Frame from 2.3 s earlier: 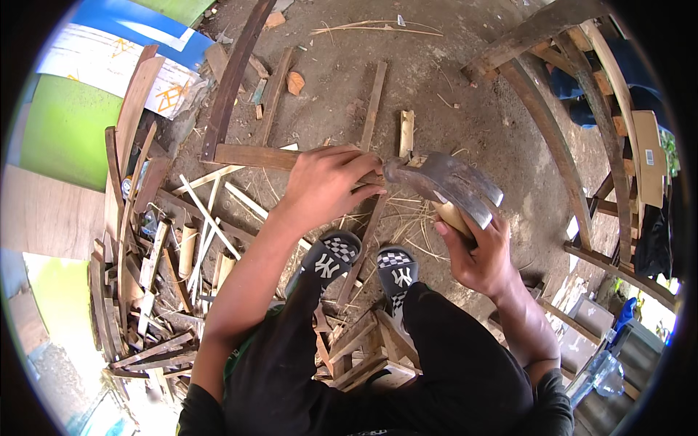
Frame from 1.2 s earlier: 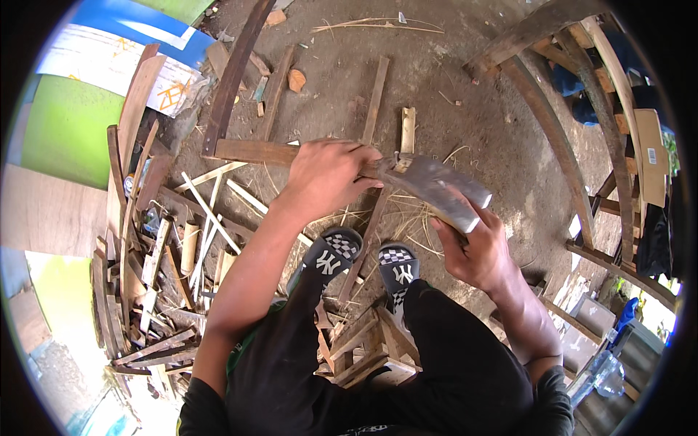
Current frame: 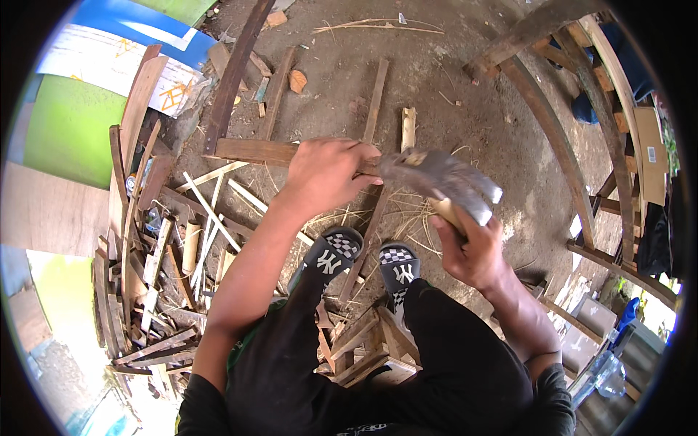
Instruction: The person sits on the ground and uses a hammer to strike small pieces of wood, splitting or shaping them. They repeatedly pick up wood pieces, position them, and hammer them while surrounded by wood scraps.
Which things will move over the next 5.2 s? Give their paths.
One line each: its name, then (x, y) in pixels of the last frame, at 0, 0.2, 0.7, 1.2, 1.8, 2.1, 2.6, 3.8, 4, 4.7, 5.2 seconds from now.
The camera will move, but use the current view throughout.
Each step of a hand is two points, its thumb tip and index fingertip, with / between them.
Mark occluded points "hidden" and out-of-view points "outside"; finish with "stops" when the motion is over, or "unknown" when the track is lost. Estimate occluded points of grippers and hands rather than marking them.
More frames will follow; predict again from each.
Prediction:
claw hammer with wooden handle: (447, 194) (501, 188) (452, 206) (444, 199) (487, 195) (446, 209) (459, 197) (424, 252) (421, 238) (433, 238) (391, 235)
left hand: (379, 184)/(372, 156) (376, 186)/(370, 159) (378, 184)/(373, 156) (371, 178)/(369, 152) (375, 186)/(370, 158) (376, 187)/(373, 160) (369, 179)/(371, 157) (361, 193)/(370, 166) (357, 191)/(371, 166) (359, 187)/(365, 162) (367, 185)/(367, 158)
right hand: (440, 220)/(446, 192) (458, 225)/(469, 196) (436, 221)/(442, 194) (438, 234)/(440, 206) (461, 222)/(469, 201) (437, 237)/(445, 216) (446, 222)/(453, 205) (396, 252)/(414, 235) (392, 249)/(403, 218) (403, 249)/(407, 210) (382, 242)/(390, 225)

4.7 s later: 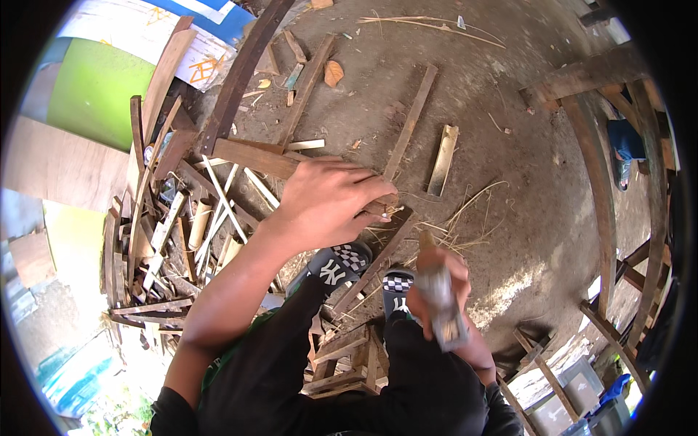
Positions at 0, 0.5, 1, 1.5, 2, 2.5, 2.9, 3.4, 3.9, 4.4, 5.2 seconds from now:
claw hammer with wooden handle: (438, 294) (395, 276) (386, 271) (391, 267) (389, 269) (424, 267) (486, 258) (515, 289) (469, 245) (484, 254) (498, 252)
L-shaped dark wooden frame: (257, 159) (259, 155) (257, 154) (255, 151) (255, 149) (260, 149) (265, 144) (270, 142) (260, 153) (265, 163) (270, 159)
left hand: (372, 216)/(385, 190) (381, 216)/(388, 186) (381, 212)/(385, 183) (381, 206)/(386, 176) (372, 199)/(380, 173) (386, 199)/(384, 171) (387, 200)/(395, 169) (393, 196)/(401, 168) (386, 204)/(392, 176) (400, 214)/(410, 191) (403, 195)/(406, 190)
right hand: (402, 298)/(419, 255) (383, 281)/(397, 265) (384, 267)/(399, 258) (384, 263)/(402, 254) (381, 275)/(399, 265) (398, 252)/(421, 241) (491, 262)/(464, 259) (526, 299)/(497, 282) (468, 249)/(449, 253) (454, 261)/(461, 244) (470, 255)/(475, 234)

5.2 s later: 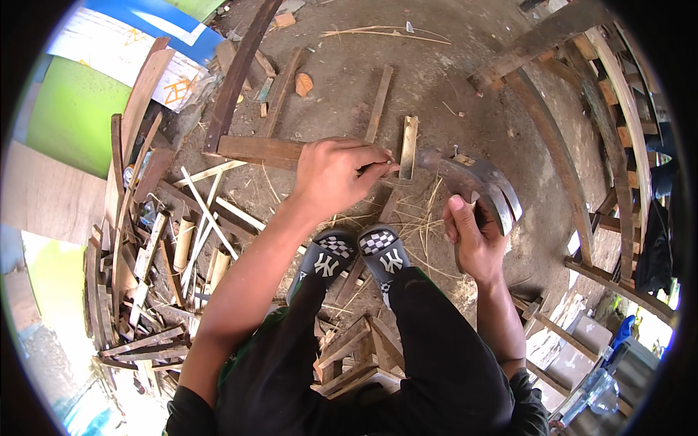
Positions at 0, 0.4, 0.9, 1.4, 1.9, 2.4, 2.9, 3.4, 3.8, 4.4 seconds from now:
claw hammer with wooden handle: (473, 194) (460, 192) (447, 193) (466, 209) (464, 225) (430, 196) (452, 196) (460, 191) (459, 199) (394, 180)
left hand: (382, 166)/(384, 162) (382, 190)/(380, 162) (377, 195)/(369, 166) (371, 186)/(371, 165) (380, 184)/(368, 164) (381, 187)/(367, 167) (377, 185)/(367, 164) (374, 189)/(373, 164) (371, 187)/(373, 163) (366, 181)/(368, 151)
right hand: (450, 200)/(449, 186) (439, 205)/(440, 187) (430, 209)/(430, 187) (441, 227)/(439, 213) (441, 245)/(438, 217) (434, 230)/(427, 197) (439, 222)/(431, 204) (442, 206)/(443, 194) (444, 211)/(442, 196) (368, 182)/(377, 165)

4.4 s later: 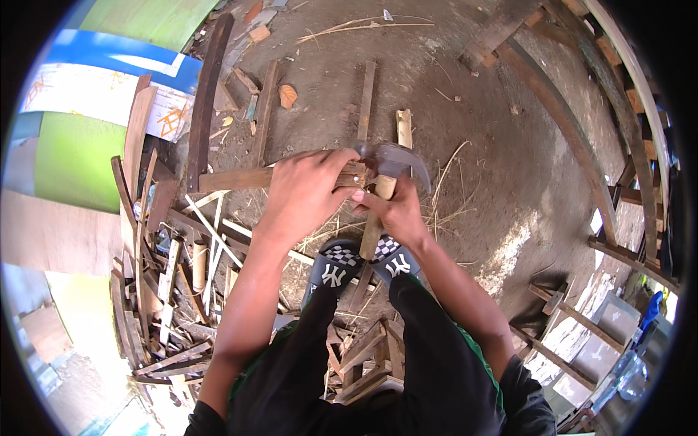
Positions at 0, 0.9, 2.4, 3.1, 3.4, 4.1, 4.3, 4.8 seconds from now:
claw hammer with wooden handle: (385, 185) (379, 187) (402, 189) (389, 229) (400, 223) (439, 219) (402, 210) (445, 234)
right hand: (357, 192)/(366, 171) (354, 190)/(355, 175) (368, 195)/(375, 189) (394, 252)/(394, 202) (409, 240)/(401, 198) (429, 240)/(412, 210) (424, 235)/(412, 194) (419, 245)/(413, 206)

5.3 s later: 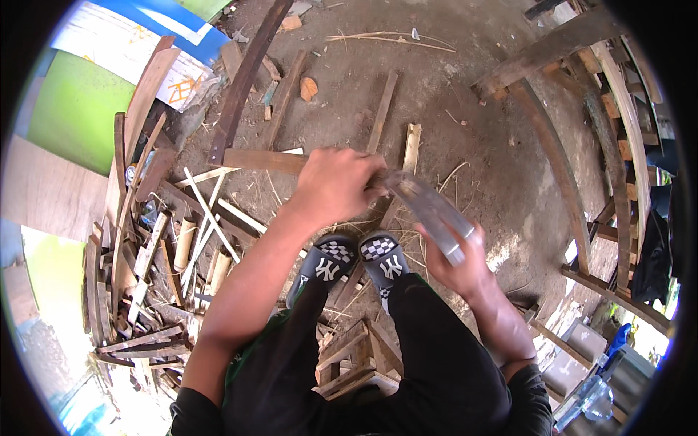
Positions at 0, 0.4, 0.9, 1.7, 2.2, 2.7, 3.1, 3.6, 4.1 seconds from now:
claw hammer with wooden handle: (426, 213) (435, 206) (465, 217) (470, 203) (451, 221) (456, 229) stops
L-shaped dark wooden frame: (266, 160) (261, 158) (262, 159) (258, 160) (258, 164) (258, 171) (257, 169) (253, 172) (252, 164)
left hand: (374, 190)/(375, 169) (373, 183)/(374, 166) (379, 180)/(373, 162) (370, 186)/(365, 165) (368, 191)/(369, 162) (369, 200)/(374, 166) (366, 199)/(371, 170) (365, 204)/(369, 175) (346, 201)/(352, 170)
right hand: (439, 239)/(427, 221) (436, 232)/(429, 210) (438, 233)/(440, 195) (464, 209)/(455, 204) (447, 228)/(455, 217) (364, 202)/(363, 167) (367, 195)/(368, 172) (364, 200)/(367, 176) (361, 197)/(366, 173)

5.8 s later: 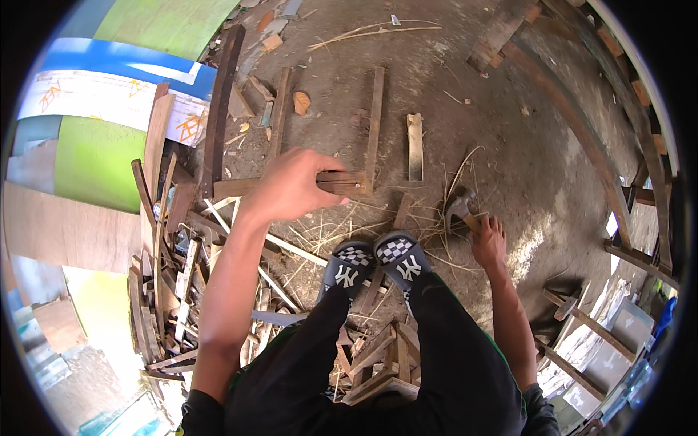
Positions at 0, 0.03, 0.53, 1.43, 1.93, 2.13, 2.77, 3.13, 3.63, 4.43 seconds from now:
claw hammer with wooden handle: (471, 219) (471, 221) (479, 221) (430, 218) (467, 230) (394, 211) (409, 221) (410, 220) (454, 191) (427, 210)
L-shaped dark wooden frame: (244, 187) (243, 188) (248, 181) (247, 184) (252, 185) (246, 191) (258, 200) (259, 188) (259, 188) (265, 189)
left hand: (343, 200)/(337, 176) (343, 202)/(338, 178) (342, 193)/(351, 164) (346, 196)/(352, 180) (346, 198)/(351, 183) (346, 196)/(346, 178) (379, 209)/(367, 177) (381, 213)/(368, 183) (370, 204)/(367, 175) (351, 204)/(366, 175)
right hand: (476, 233)/(483, 216) (476, 234)/(483, 216) (473, 232)/(469, 234) (441, 247)/(444, 218) (456, 243)/(455, 221) (425, 230)/(429, 219) (433, 237)/(441, 214) (436, 233)/(445, 217) (461, 202)/(471, 200) (374, 198)/(364, 185)

